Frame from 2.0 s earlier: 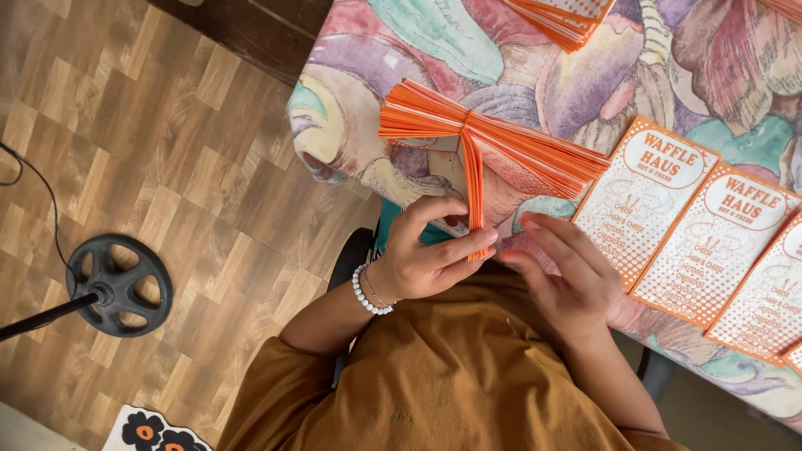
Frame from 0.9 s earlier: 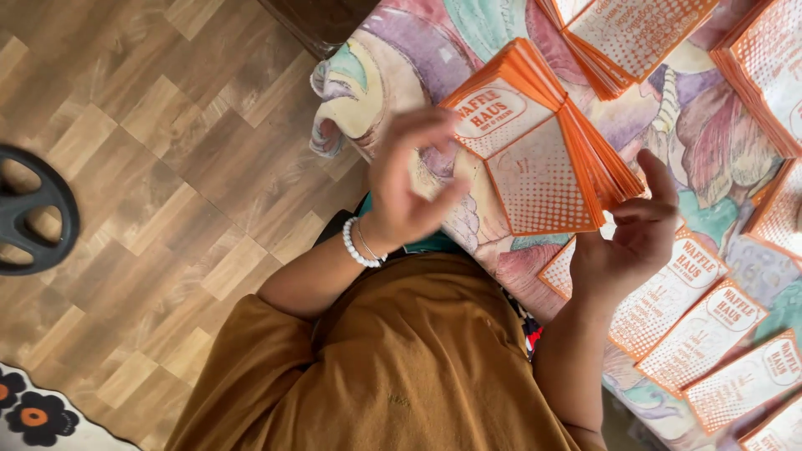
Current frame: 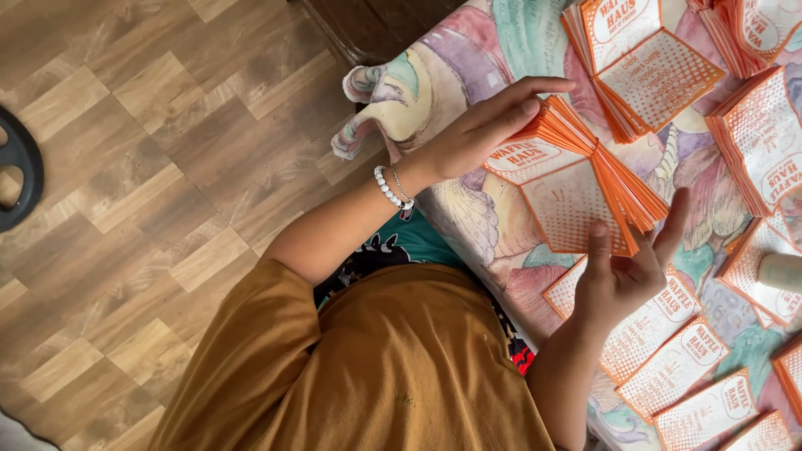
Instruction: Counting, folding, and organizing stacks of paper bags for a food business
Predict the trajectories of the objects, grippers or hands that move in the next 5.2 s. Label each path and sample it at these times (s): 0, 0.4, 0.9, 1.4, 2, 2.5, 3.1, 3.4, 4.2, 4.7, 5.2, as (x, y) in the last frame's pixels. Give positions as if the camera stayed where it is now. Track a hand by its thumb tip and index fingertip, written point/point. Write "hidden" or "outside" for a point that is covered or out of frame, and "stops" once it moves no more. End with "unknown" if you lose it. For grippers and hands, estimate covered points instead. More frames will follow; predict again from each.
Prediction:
rubber-banded bundle of orange and white paper bags: (589, 157) (591, 161) (602, 163) (598, 164) (647, 166) (625, 168) (610, 164) (606, 157) (594, 149) (588, 150) (586, 151)
loose stack of orange and white paper bags: (558, 185) (574, 199) (578, 202) (591, 204) (630, 191) (607, 200) (592, 200) (589, 200) (623, 214) (630, 217) (640, 248)
left hand: (534, 106)/(573, 90) (541, 133)/(561, 106) (544, 138)/(521, 146) (550, 163)/(577, 122) (662, 179)/(693, 150) (654, 170)/(702, 173) (647, 171)/(698, 172) (643, 164)/(693, 166) (643, 149)/(691, 152) (644, 148)/(699, 110) (606, 143)/(637, 139)
right hand: (602, 223)/(608, 222) (633, 236)/(657, 221) (646, 233)/(658, 233) (644, 235)/(656, 229) (651, 212)/(660, 205) (613, 228)/(626, 227) (619, 243)/(631, 239) (624, 239)/(635, 240) (665, 250)/(681, 252) (668, 257)/(679, 257) (674, 281)/(688, 284)

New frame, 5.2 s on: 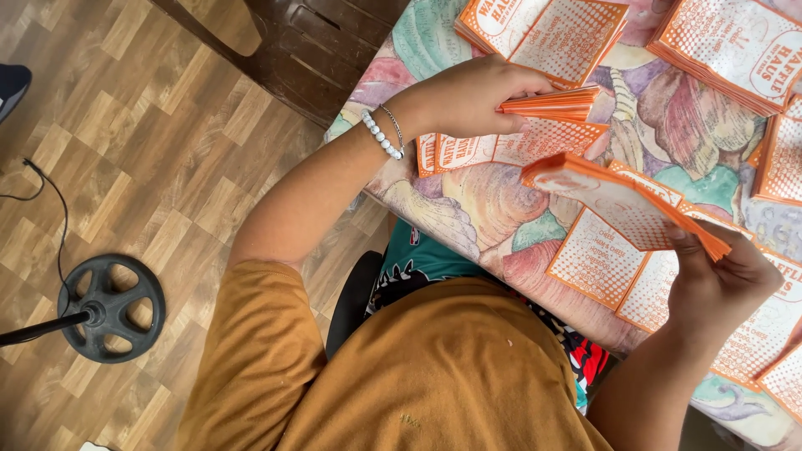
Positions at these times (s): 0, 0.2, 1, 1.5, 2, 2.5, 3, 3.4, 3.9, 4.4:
rubber-banded bundle of orange and white paper bags: (508, 135) (509, 137) (509, 138) (520, 137) (521, 144) (524, 143) (422, 130) (423, 137) (393, 112) (393, 112)
loose stack of orange and white paper bags: (623, 200) (616, 221) (580, 205) (573, 183) (564, 196) (555, 200) (565, 205) (644, 185) (677, 200) (539, 215)
left hand: (517, 123)/(545, 108) (511, 118)/(539, 108) (516, 128)/(557, 108) (490, 148)/(524, 119) (482, 153)/(510, 129) (486, 151)/(510, 126) (413, 104)/(426, 82) (389, 111)/(416, 91) (383, 80)/(380, 44) (503, 208)/(499, 177)
right hand: (673, 222)/(688, 220) (667, 236)/(674, 232) (632, 221)/(632, 217) (621, 197)/(624, 188) (612, 202)/(616, 201) (636, 218)/(613, 199) (633, 221)/(639, 212) (692, 226)/(696, 214) (719, 252)/(732, 251) (572, 237)/(588, 230)

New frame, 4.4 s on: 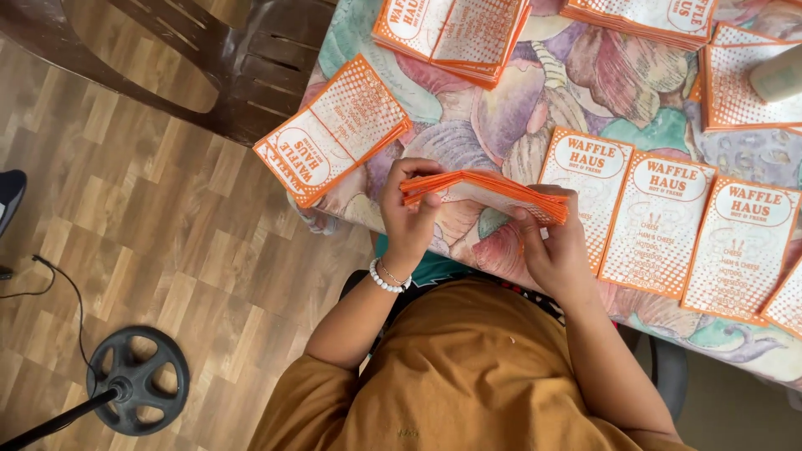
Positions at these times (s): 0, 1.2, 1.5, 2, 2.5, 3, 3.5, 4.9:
loose stack of orange and white paper bags: (484, 194) (419, 203) (398, 209) (384, 206) (375, 206) (427, 202) (420, 217) (359, 209)
Waffle Haus paper bag: hidden hidden hidden hidden hidden hidden (446, 179) (470, 192)
left hand: (438, 195)/(436, 166) (403, 203)/(392, 176) (380, 207)/(374, 194) (367, 208)/(357, 199) (356, 194)/(352, 181) (401, 199)/(396, 181) (409, 210)/(391, 184) (342, 206)/(331, 191)
right hand: (525, 208)/(539, 197) (466, 219)/(464, 196) (492, 185)/(496, 177) (475, 197)/(483, 169) (498, 188)/(540, 128) (487, 179)/(503, 135) (493, 211)/(513, 195) (498, 192)/(539, 151)

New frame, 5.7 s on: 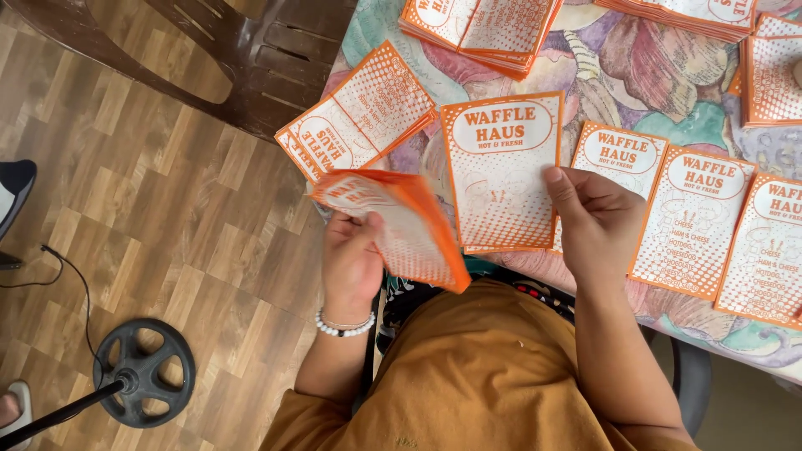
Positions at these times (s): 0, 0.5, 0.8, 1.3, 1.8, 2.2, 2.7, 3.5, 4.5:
loose stack of orange and white paper bags: (399, 225) (416, 199) (426, 203) (378, 203) (419, 207) (401, 199) (425, 211) (416, 211) (409, 211)
Waffle Haus paper bag: hidden hidden hidden hidden (487, 186) (502, 175) (502, 138) hidden hidden
Waffle Haus paper bag: hidden hidden hidden hidden hidden hidden (489, 181) (479, 151) hidden
left hand: (380, 210)/(368, 199) (398, 190)/(380, 180) (406, 191)/(393, 182) (358, 197)/(349, 192) (401, 191)/(385, 183) (382, 189)/(368, 185) (402, 204)/(387, 196) (396, 204)/(384, 202) (387, 197)/(377, 196)
right hand: (553, 167)/(550, 176) (474, 222)/(479, 188) (492, 199)/(504, 197) (540, 164)/(540, 167) (474, 213)/(487, 196) (523, 173)/(548, 155) (496, 196)/(512, 181) (489, 199)/(498, 194) (511, 175)/(517, 175)

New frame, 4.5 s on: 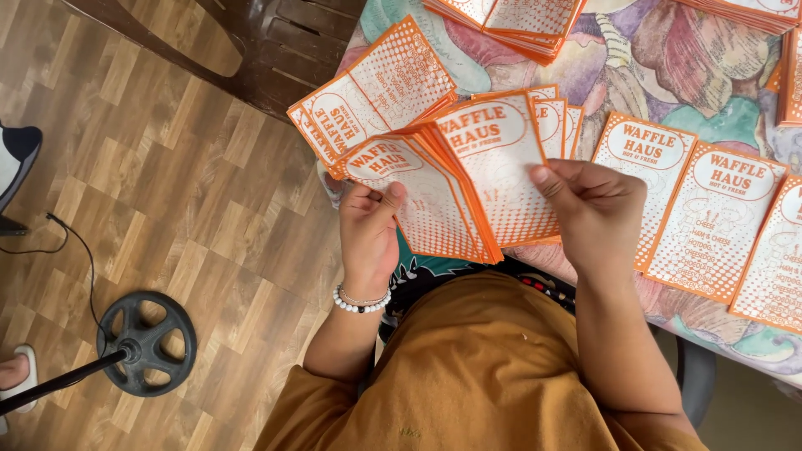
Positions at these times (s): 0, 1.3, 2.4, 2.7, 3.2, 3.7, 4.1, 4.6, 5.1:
loose stack of orange and white paper bags: (424, 197) (433, 195) (427, 202) (437, 205) (448, 206) (395, 249) (433, 199) (422, 203) (436, 194)
left hand: (402, 181)/(391, 180) (415, 184)/(399, 172) (403, 194)/(387, 181) (415, 194)/(395, 171) (422, 200)/(402, 176) (299, 214)/(365, 216) (414, 187)/(395, 169) (405, 181)/(387, 164) (414, 185)/(396, 172)
right hand: (533, 165)/(539, 165) (486, 206)/(499, 189) (540, 185)/(564, 155) (501, 218)/(509, 206) (511, 208)/(526, 203) (555, 165)/(615, 121) (503, 205)/(509, 174) (550, 170)/(574, 138) (493, 206)/(509, 173)

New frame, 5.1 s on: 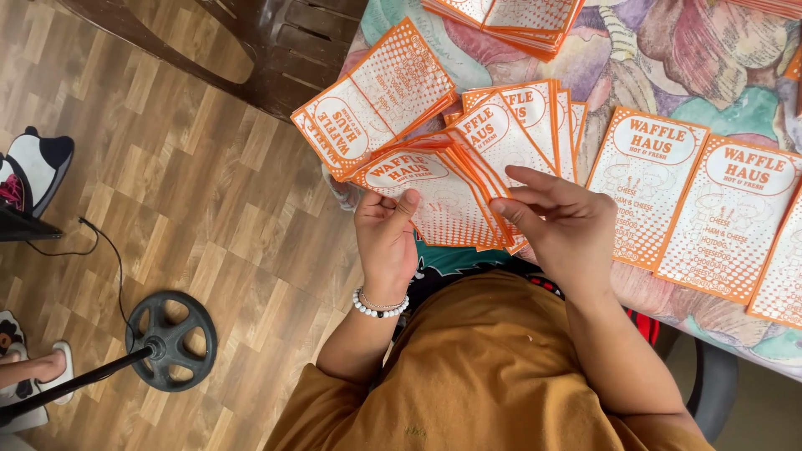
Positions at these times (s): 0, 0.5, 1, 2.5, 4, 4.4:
loose stack of orange and white paper bags: (439, 194) (434, 229) (431, 209) (457, 206) (438, 210) (445, 208)
Waffle Haus paper bag: hidden (516, 179) (518, 153) (518, 153) hidden hidden
Waffle Haus paper bag: hidden hidden hidden hidden (528, 148) (510, 162)
left hand: (417, 185)/(399, 173) (413, 212)/(411, 186) (412, 199)/(403, 177) (444, 197)/(434, 182) (418, 205)/(412, 185) (426, 205)/(421, 185)
right hand: (497, 205)/(513, 172) (555, 172)/(575, 156) (558, 155)/(584, 131) (510, 196)/(533, 158) (566, 153)/(581, 136) (513, 212)/(527, 162)

